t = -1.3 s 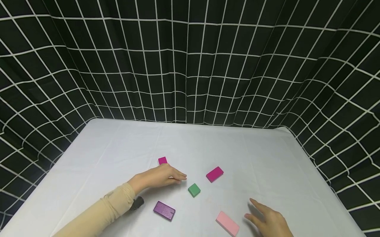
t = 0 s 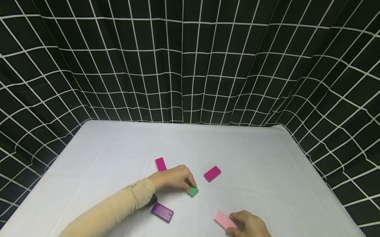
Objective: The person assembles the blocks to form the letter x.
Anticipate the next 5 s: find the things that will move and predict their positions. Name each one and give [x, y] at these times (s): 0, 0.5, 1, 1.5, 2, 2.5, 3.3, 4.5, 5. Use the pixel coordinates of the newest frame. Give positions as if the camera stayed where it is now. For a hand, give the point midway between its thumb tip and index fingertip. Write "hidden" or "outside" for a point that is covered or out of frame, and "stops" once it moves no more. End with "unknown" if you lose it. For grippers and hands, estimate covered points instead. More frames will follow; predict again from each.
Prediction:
light pink rectangular block: [226, 222] [226, 222] [226, 222] [225, 221] [223, 219] [221, 217] [215, 213] [211, 209] [210, 208]
right hand: [232, 224] [231, 226] [231, 227] [229, 226] [228, 224] [227, 221] [221, 217] [217, 213] [215, 212]

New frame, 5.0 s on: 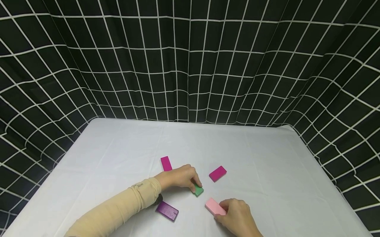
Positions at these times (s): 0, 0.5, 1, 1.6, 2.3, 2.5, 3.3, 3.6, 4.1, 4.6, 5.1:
light pink rectangular block: [216, 209] [214, 207] [212, 205] [210, 203] [208, 201] stops
right hand: [220, 213] [219, 211] [218, 209] [216, 207] [213, 205] [212, 205] [211, 205] [212, 205] [211, 205] [212, 202] [217, 196]

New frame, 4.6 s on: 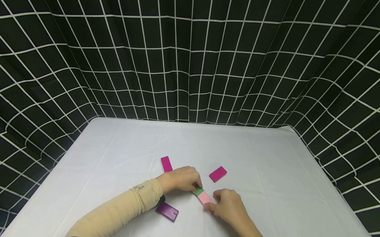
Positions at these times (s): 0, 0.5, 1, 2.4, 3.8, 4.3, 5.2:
purple rectangular block: [167, 211] [167, 211] [167, 211] [168, 211] [167, 206] [170, 204] [176, 202]
left hand: [202, 191] [202, 191] [193, 197] [174, 214] [171, 209] [175, 207] [180, 205]
right hand: [212, 202] [217, 196] [215, 191] [202, 194] stops

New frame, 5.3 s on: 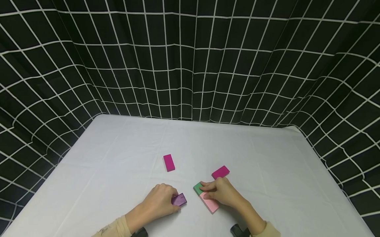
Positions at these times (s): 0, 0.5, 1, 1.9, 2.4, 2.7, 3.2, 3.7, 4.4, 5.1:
purple rectangular block: [178, 201] [181, 199] [185, 198] [188, 197] [190, 195] [191, 194] [192, 194] stops
left hand: [183, 203] [185, 202] [188, 202] [191, 202] [194, 200] [194, 200] [196, 200] [195, 201] [195, 201] [203, 195]
right hand: [205, 194] [205, 194] [204, 194] [205, 193] [205, 194] [205, 194] [205, 193] [205, 193] [205, 193] [221, 176]

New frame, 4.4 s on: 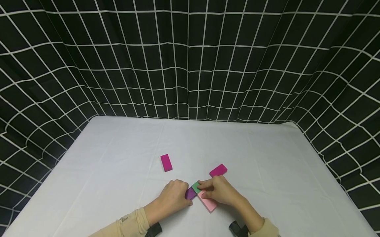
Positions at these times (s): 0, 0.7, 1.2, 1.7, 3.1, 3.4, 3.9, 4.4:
magenta rectangular block: [218, 170] [218, 170] [218, 173] [217, 174] [218, 176] [217, 176] [214, 177] [210, 178]
left hand: [193, 200] [200, 194] [201, 187] stops
right hand: [202, 193] [218, 175] [223, 172] [222, 174] [222, 175] [221, 176] [218, 177] [215, 179]

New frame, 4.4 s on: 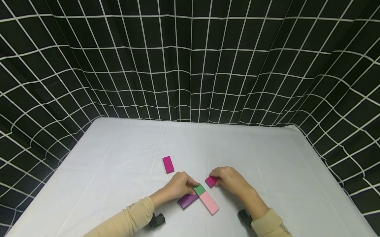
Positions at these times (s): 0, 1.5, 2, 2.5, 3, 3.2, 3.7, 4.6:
left hand: [201, 191] [201, 191] [201, 191] [201, 191] [201, 191] [201, 191] [201, 191] [181, 167]
right hand: [217, 181] [211, 184] [211, 185] [212, 183] [209, 191] stops

